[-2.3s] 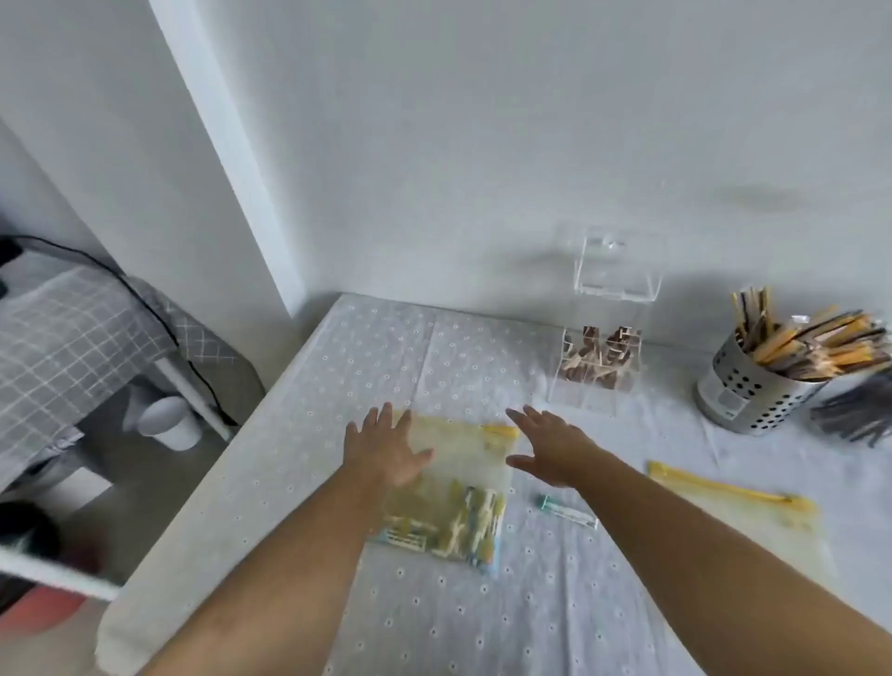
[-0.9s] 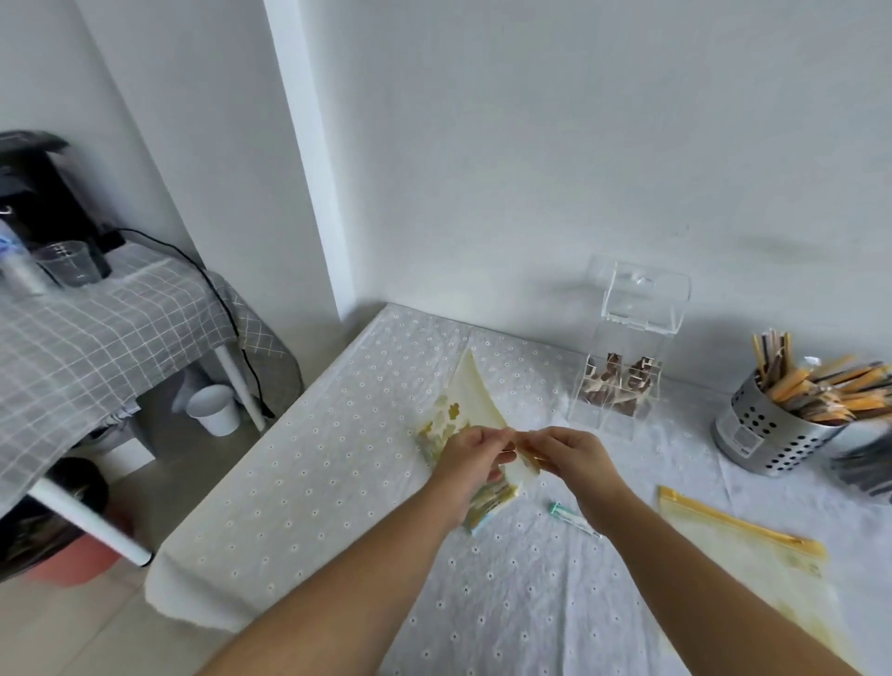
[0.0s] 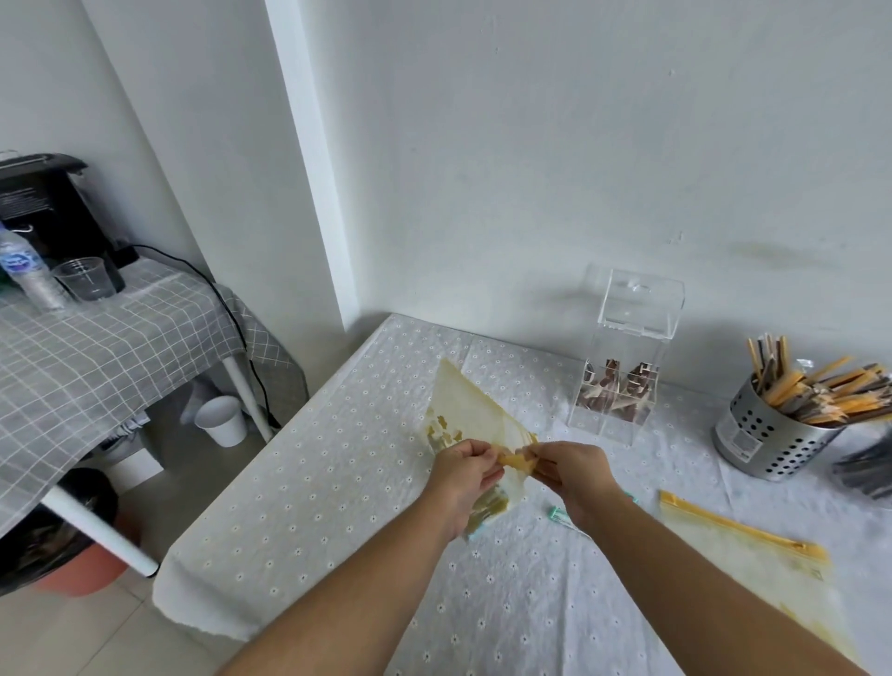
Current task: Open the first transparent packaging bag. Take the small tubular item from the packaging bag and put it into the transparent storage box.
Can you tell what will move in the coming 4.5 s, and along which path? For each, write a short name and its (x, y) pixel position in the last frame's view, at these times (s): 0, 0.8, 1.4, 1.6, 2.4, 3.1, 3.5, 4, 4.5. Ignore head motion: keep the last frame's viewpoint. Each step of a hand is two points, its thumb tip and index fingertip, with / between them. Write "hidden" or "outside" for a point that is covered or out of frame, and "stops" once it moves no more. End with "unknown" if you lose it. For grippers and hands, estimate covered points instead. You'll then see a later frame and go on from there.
translucent yellow-patterned zip bag with pale seal: (474, 439) (487, 453) (507, 463) (508, 472) (512, 452) (497, 421) (497, 424) (487, 417) (482, 412)
blue and white stick sachets: hidden hidden hidden hidden hidden hidden hidden (480, 454) (468, 430)
left hand: (499, 455)/(502, 456) (487, 434)/(484, 444) (510, 462)/(503, 466) (509, 444)/(494, 448) (481, 414)/(487, 391) (444, 415)/(472, 370) (463, 442)/(480, 378) (454, 425)/(480, 368) (453, 412)/(479, 359)
right hand: (530, 456)/(525, 458) (516, 431)/(518, 444) (516, 414)/(520, 417) (517, 424)/(520, 425) (534, 405)/(534, 409) (535, 394)/(533, 374) (493, 454)/(497, 430) (500, 436)/(494, 443) (479, 414)/(473, 418)

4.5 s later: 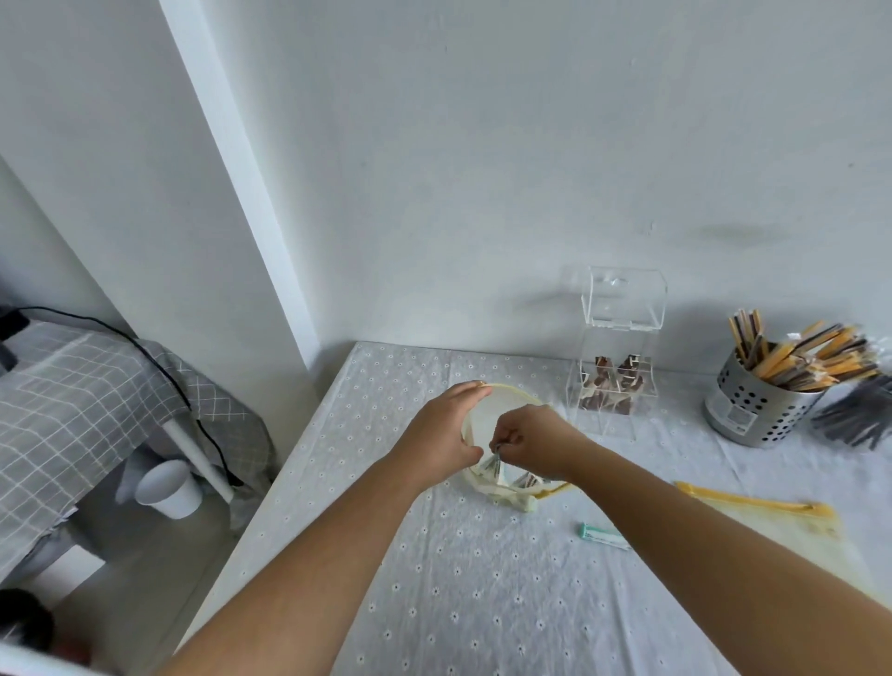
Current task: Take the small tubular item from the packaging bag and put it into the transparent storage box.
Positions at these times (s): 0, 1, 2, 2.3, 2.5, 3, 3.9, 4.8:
translucent yellow-patterned zip bag with pale seal: (513, 446) (537, 423) (519, 443) (543, 438) (543, 439) (544, 438) (529, 422) (535, 424)
blue and white stick sachets: (493, 464) (615, 355) (597, 392) stops
blue and white stick sachets: hidden hidden hidden hidden hidden (516, 475) (626, 348) (610, 398)
left hand: (478, 450)/(492, 385) (512, 408)/(510, 357) (492, 453)/(498, 384) (504, 453)/(516, 384) (504, 455)/(518, 385) (505, 455)/(517, 386) (494, 416)/(499, 362) (504, 418)/(506, 365)
right hand: (504, 446)/(496, 450) (623, 328)/(615, 331) (522, 458)/(507, 443) (528, 458)/(526, 453) (534, 461)/(532, 460) (531, 462)/(514, 468) (639, 320)/(619, 326) (601, 363)/(587, 356)

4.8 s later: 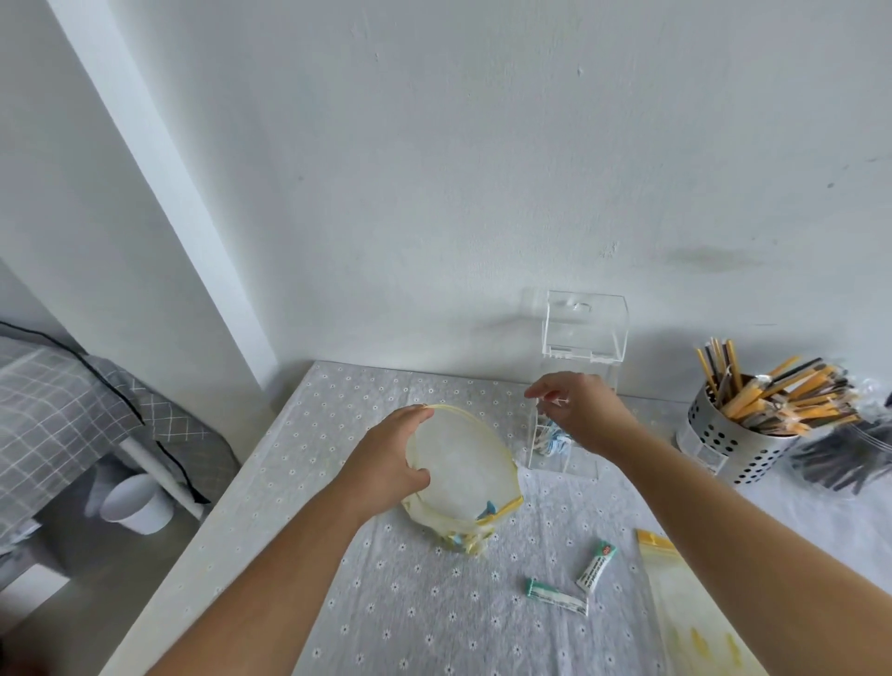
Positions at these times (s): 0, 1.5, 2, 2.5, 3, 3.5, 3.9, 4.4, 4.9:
translucent yellow-patterned zip bag with pale seal: (461, 478) (464, 514) (463, 503) (458, 500) (458, 502) (452, 509) (453, 511) (454, 487) (469, 471)
bunch of blue and white stick sachets: hidden hidden (433, 507) (435, 529) (438, 532) (429, 528) (437, 511) (536, 399) (561, 398)
left hand: (425, 471)/(433, 407) (427, 534)/(439, 446) (418, 525)/(433, 442) (408, 523)/(425, 441) (416, 526)/(431, 445) (409, 532)/(425, 453) (408, 520)/(422, 441) (412, 491)/(423, 418) (427, 476)/(438, 410)
right hand: (542, 404)/(527, 396) (441, 533)/(456, 527) (437, 531)/(434, 501) (439, 513)/(441, 510) (452, 530)/(428, 512) (431, 549)/(430, 535) (436, 524)/(434, 515) (535, 394)/(532, 394) (559, 393)/(558, 387)

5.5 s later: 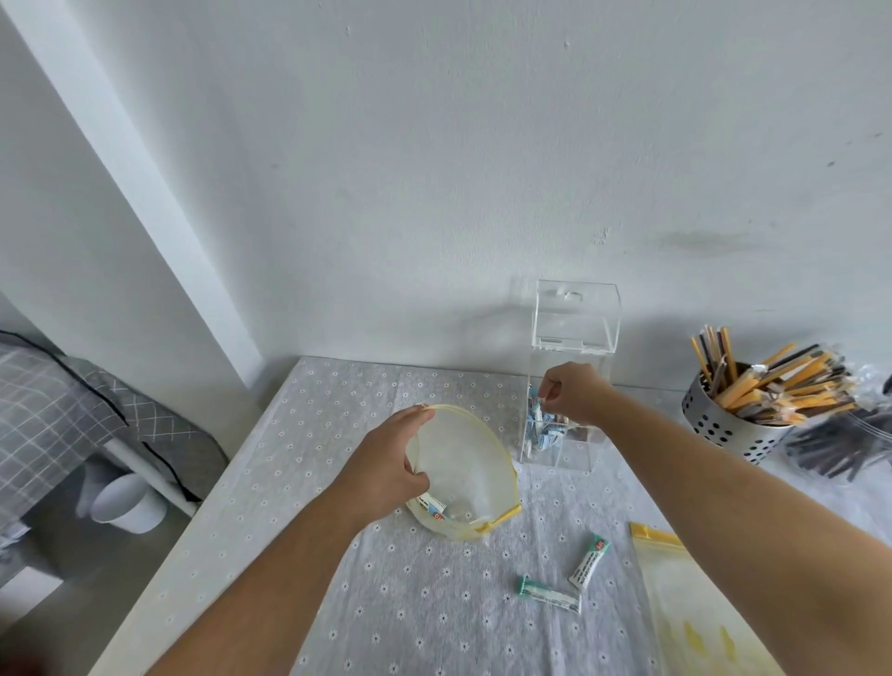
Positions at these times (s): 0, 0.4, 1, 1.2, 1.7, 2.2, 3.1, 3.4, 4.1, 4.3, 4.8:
translucent yellow-patterned zip bag with pale seal: (461, 473) (469, 476) (468, 473) (468, 472) (470, 475) (471, 472) (467, 477) (463, 508) (444, 517) (444, 518) (445, 493)
small bunch of blue and white stick sachets: (432, 505) (437, 510) (437, 509) (437, 507) (438, 509) (440, 504) (442, 514) (443, 509) (423, 501) (421, 502) (436, 487)
left hand: (422, 476)/(433, 408) (428, 481)/(439, 412) (426, 477)/(439, 409) (426, 477)/(439, 410) (428, 479)/(442, 411) (431, 475)/(445, 409) (423, 506)/(436, 418) (416, 536)/(433, 441) (400, 543)/(413, 449) (402, 540)/(416, 451) (401, 518)/(412, 431)
right hand: (546, 408)/(545, 400) (556, 405)/(556, 404) (542, 392)/(546, 400) (549, 390)/(556, 400) (557, 384)/(559, 389) (540, 416)/(539, 411) (440, 487)/(434, 468) (452, 514)/(456, 500) (425, 506)/(428, 506) (429, 499)/(428, 503) (441, 461)/(433, 462)

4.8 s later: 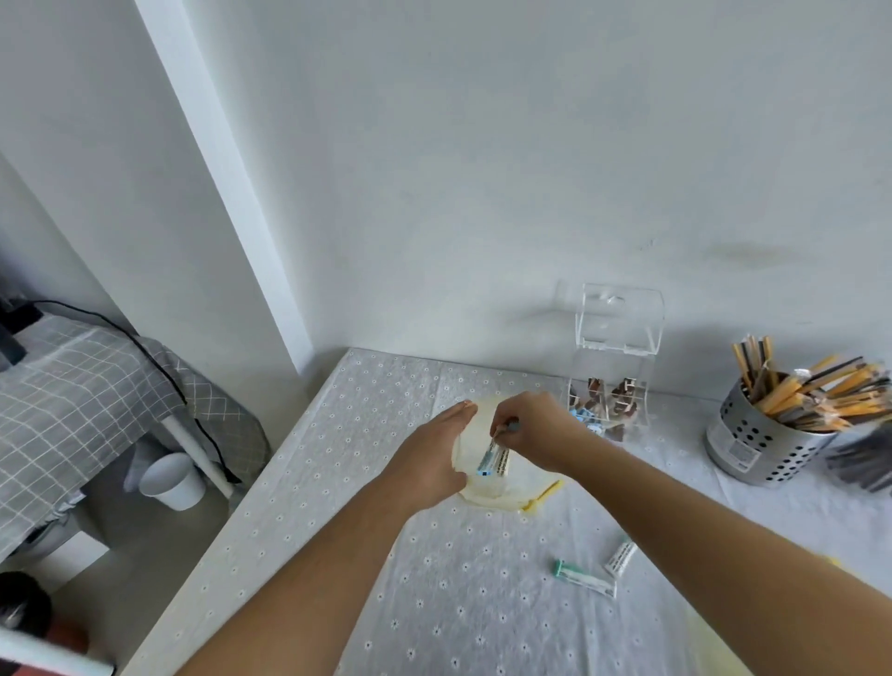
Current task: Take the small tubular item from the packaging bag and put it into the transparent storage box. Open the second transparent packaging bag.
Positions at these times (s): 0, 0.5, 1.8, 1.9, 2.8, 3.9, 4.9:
translucent yellow-patterned zip bag with pale seal: (505, 460) (522, 436) (526, 431) (526, 427) (485, 448) (457, 484) (463, 506)
small bunch of blue and white stick sachets: (496, 453) (615, 367) (602, 405) stops
left hand: (463, 478)/(475, 402) (477, 451)/(489, 380) (488, 444)/(497, 378) (489, 440)/(497, 375) (440, 429)/(412, 417) (441, 494)/(438, 454) (432, 498)/(426, 458)
right hand: (502, 430)/(493, 432) (625, 346)/(616, 351) (607, 388)/(594, 383) (605, 383)/(591, 375) (535, 430)/(533, 432) (468, 485)/(465, 460) (498, 534)/(519, 484)

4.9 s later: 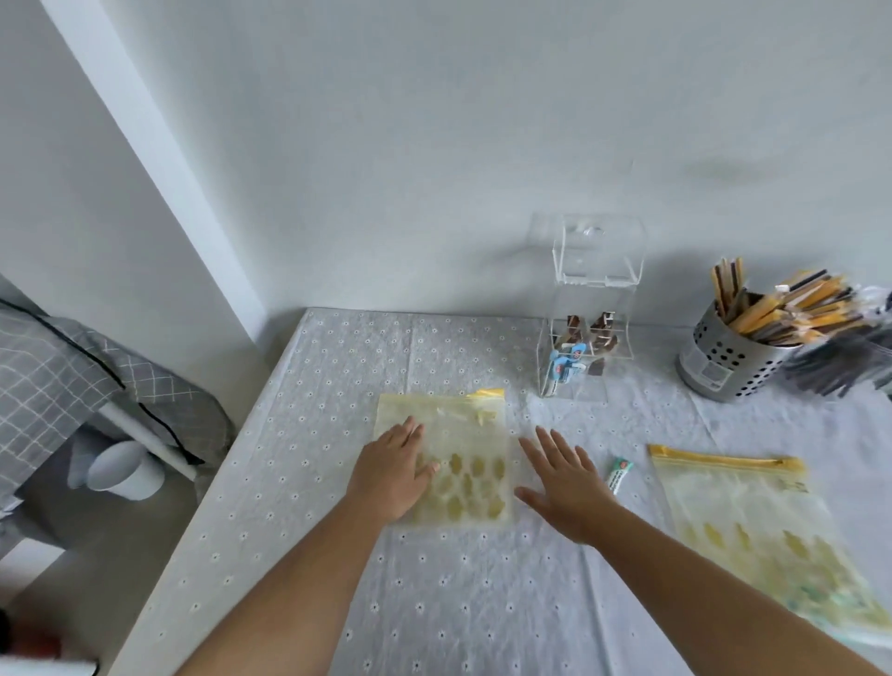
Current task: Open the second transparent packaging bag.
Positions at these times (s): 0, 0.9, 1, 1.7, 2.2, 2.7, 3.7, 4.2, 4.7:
translucent zip bag with orange-yellow seal: (760, 537) (760, 537) (803, 552) (808, 474) (591, 436) (532, 464) (538, 462) (547, 469) (541, 461)
left hand: (436, 457)/(423, 416) (734, 487)/(704, 452) (737, 487)/(718, 459) (745, 427)/(738, 417) (552, 358)/(504, 320) (528, 428)/(522, 415) (542, 443)/(546, 462) (538, 462)/(538, 474) (530, 445)/(534, 453)
right hand: (512, 484)/(523, 431) (765, 504)/(768, 447) (769, 506)/(774, 459) (805, 456)/(836, 459) (602, 382)/(602, 389) (540, 435)/(524, 434) (535, 428)/(544, 444) (553, 444)/(562, 455) (543, 427)/(558, 441)

